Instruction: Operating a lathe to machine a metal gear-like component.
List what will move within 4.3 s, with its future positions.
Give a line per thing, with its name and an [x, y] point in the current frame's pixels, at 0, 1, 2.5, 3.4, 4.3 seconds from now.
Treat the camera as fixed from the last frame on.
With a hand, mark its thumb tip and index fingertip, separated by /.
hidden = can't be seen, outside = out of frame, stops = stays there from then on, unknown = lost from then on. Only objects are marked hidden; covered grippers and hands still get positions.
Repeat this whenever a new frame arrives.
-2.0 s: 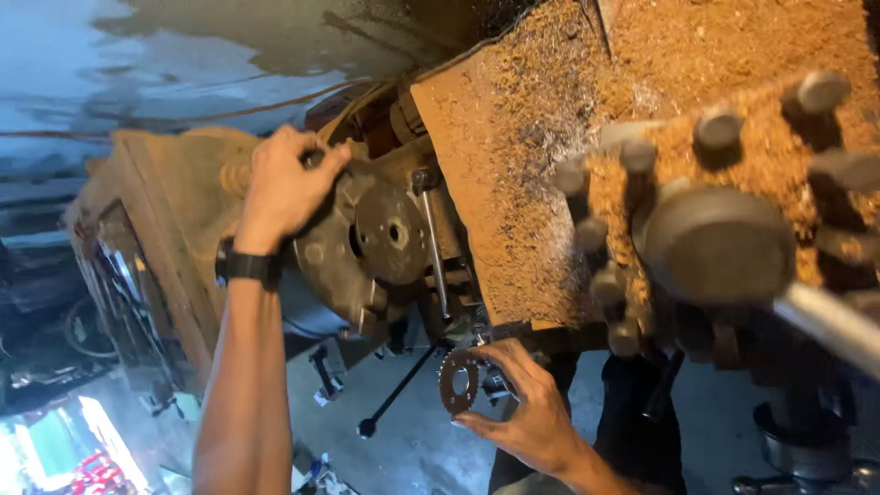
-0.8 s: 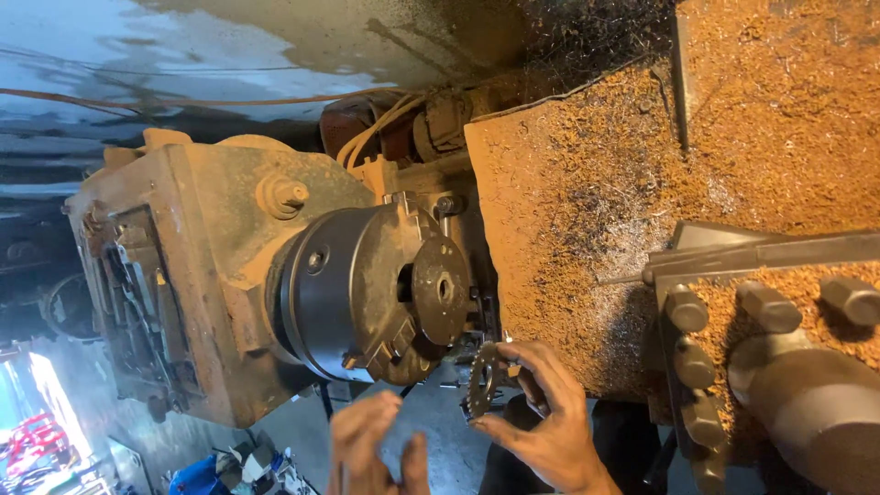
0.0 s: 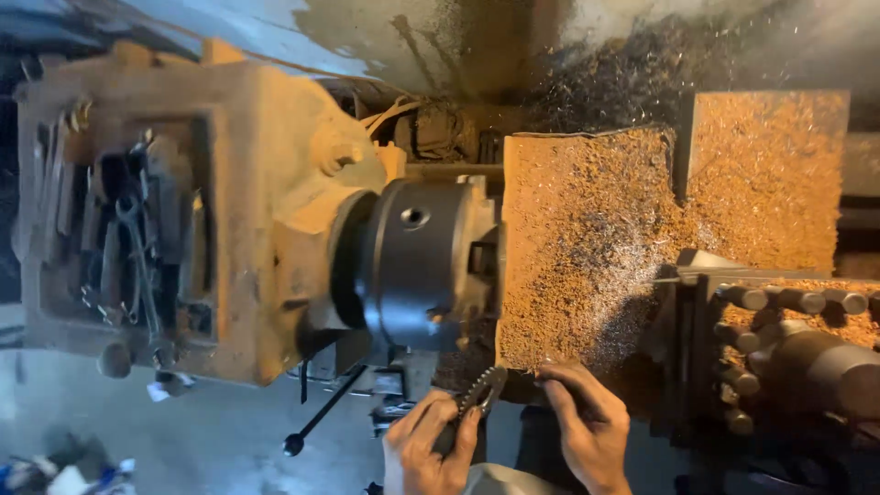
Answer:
small toothed metal gear: [480, 395] [297, 457] [444, 409] [492, 274] [490, 274]
left hand: [473, 409]/[462, 414] [287, 472]/[288, 469] [416, 433]/[428, 428] [479, 330]/[492, 302] [465, 335]/[490, 296]
right hand: [549, 386]/[545, 371] [140, 403]/[78, 411] [442, 480]/[476, 388] [486, 313]/[505, 253] [491, 315]/[500, 254]

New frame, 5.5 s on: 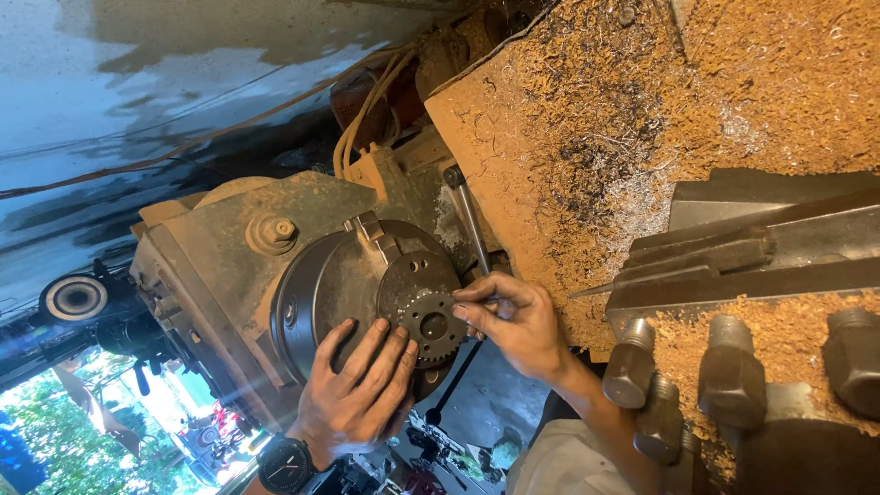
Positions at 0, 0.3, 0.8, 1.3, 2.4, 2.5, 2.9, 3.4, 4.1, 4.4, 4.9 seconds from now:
small toothed metal gear: [432, 326] [435, 332] [435, 333] [434, 333] [416, 310] [418, 310] [417, 313] stops
left hand: [410, 386]/[412, 348] [409, 386]/[412, 348] [408, 382]/[409, 352] [410, 397]/[423, 362] [411, 376]/[407, 340] [414, 379]/[408, 340] [414, 380]/[406, 342] [413, 377]/[403, 340] [415, 377]/[406, 341] [409, 375]/[403, 339] [411, 374]/[413, 345]
right hand: [462, 312]/[460, 301] [468, 323]/[470, 311] [471, 327]/[475, 317] [459, 348]/[459, 303] [436, 353]/[434, 284] [435, 351]/[435, 282] [436, 351]/[431, 290] [432, 349]/[431, 289] [429, 352]/[428, 289] [428, 352]/[428, 285] [435, 347]/[426, 278]

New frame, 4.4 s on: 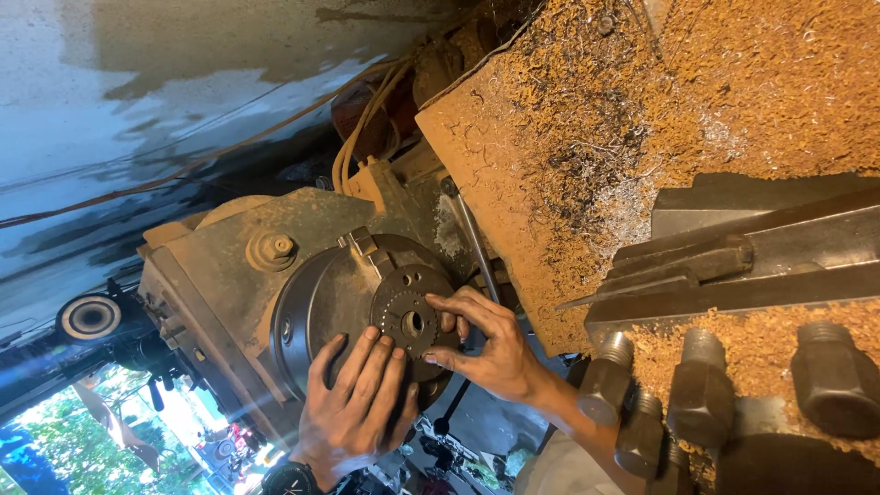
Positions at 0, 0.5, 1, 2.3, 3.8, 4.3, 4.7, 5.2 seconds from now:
small toothed metal gear: [413, 322] [408, 325] [415, 331] [415, 329] [424, 343] [416, 343] [413, 334] [413, 323]
right hand: [428, 364]/[426, 297] [434, 359]/[423, 290] [435, 362]/[419, 300] [428, 372]/[427, 299] [451, 336]/[455, 318] [444, 351]/[437, 321] [431, 372]/[415, 297] [402, 363]/[441, 312]

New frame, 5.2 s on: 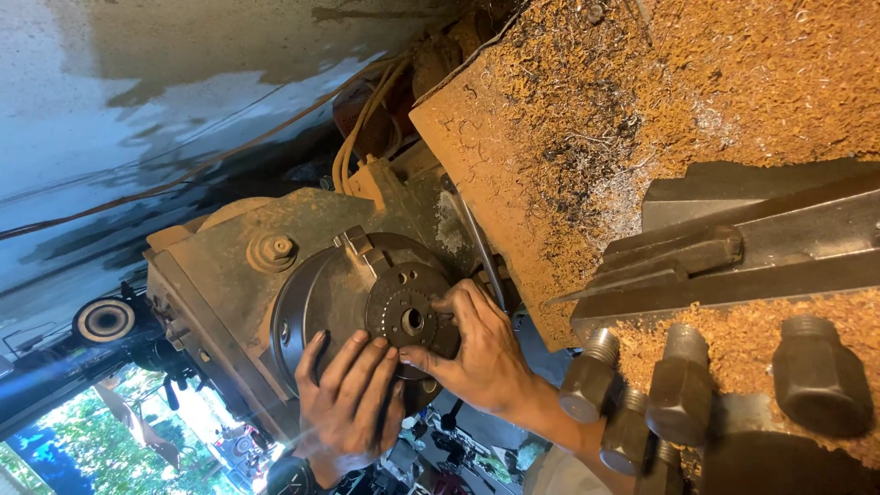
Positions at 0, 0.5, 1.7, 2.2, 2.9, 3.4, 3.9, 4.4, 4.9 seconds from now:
small toothed metal gear: [411, 320] [410, 321] [408, 325] [406, 324] [405, 323] [406, 320] [412, 304] stops
left hand: [400, 383]/[393, 354] [401, 383]/[395, 348] [396, 384]/[388, 349] [407, 385]/[400, 353] [403, 383]/[398, 351] [404, 381]/[397, 343] [402, 381]/[355, 342] [410, 375]/[380, 311] [386, 359]/[382, 310]
right hand: [400, 361]/[440, 308] [423, 364]/[437, 307] [416, 365]/[423, 302] [416, 366]/[422, 300] [419, 363]/[419, 297] [418, 360]/[430, 306] [416, 342]/[428, 279] [410, 343]/[424, 280] [432, 325]/[422, 281]

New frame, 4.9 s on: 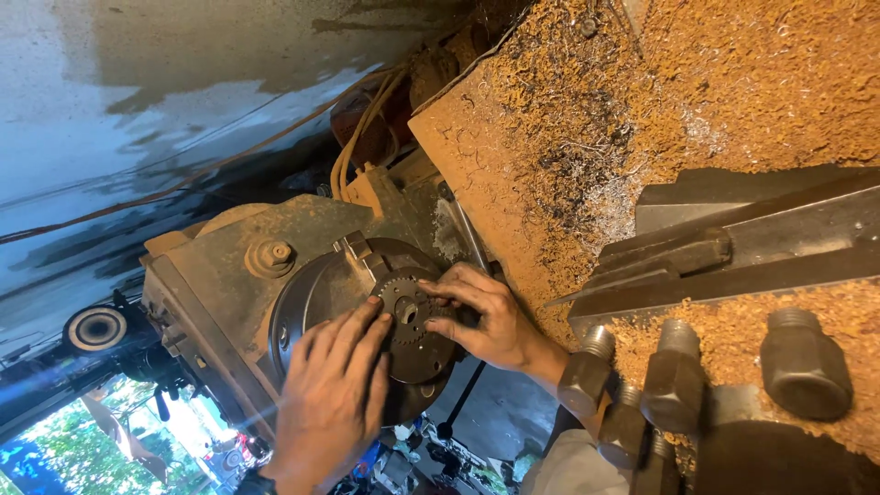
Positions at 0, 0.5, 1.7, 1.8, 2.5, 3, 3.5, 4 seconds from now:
left hand: [385, 363]/[381, 315] [366, 345]/[378, 320] [365, 343]/[373, 320] [365, 344]/[373, 321] [370, 349]/[377, 324] [373, 348]/[377, 323] [357, 350]/[361, 324] [356, 352]/[362, 325]
right hand: [430, 330]/[420, 285] [425, 330]/[413, 277] [425, 338]/[408, 280] [426, 338]/[408, 278] [425, 337]/[410, 274] [418, 347]/[410, 284] [420, 348]/[409, 286] [414, 356]/[411, 291]

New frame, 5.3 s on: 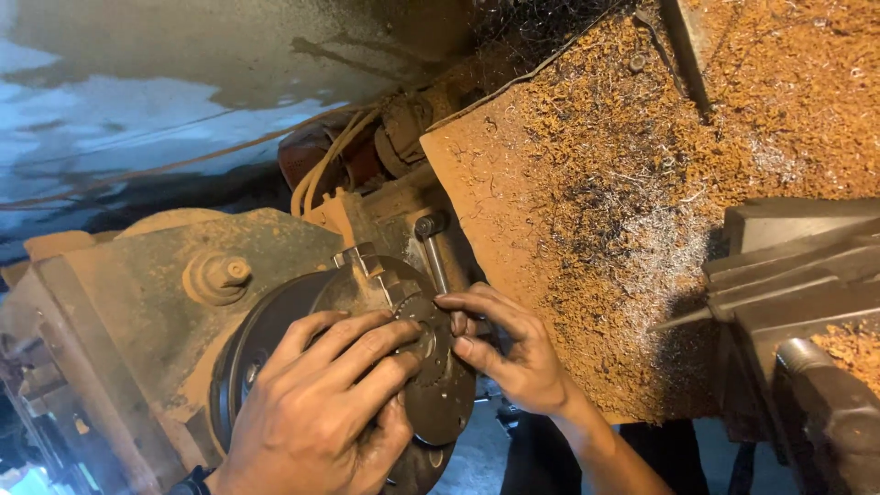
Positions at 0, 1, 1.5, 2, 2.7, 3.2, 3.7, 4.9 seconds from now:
small toothed metal gear: [424, 341] [429, 334] [433, 333] [433, 335] [436, 315] [432, 321] [432, 316] [431, 334]
left hand: [393, 396]/[410, 358] [382, 375]/[397, 340] [406, 383]/[416, 354] [404, 383]/[417, 352] [389, 354]/[386, 341] [428, 331]/[398, 302] [416, 307]/[380, 298] [405, 330]/[377, 310]
right hand: [453, 348]/[442, 302] [438, 393]/[431, 301] [442, 393]/[440, 301] [449, 330]/[433, 301] [458, 285]/[451, 283] [444, 286]/[434, 286] [440, 284]/[433, 283] [453, 377]/[438, 298]

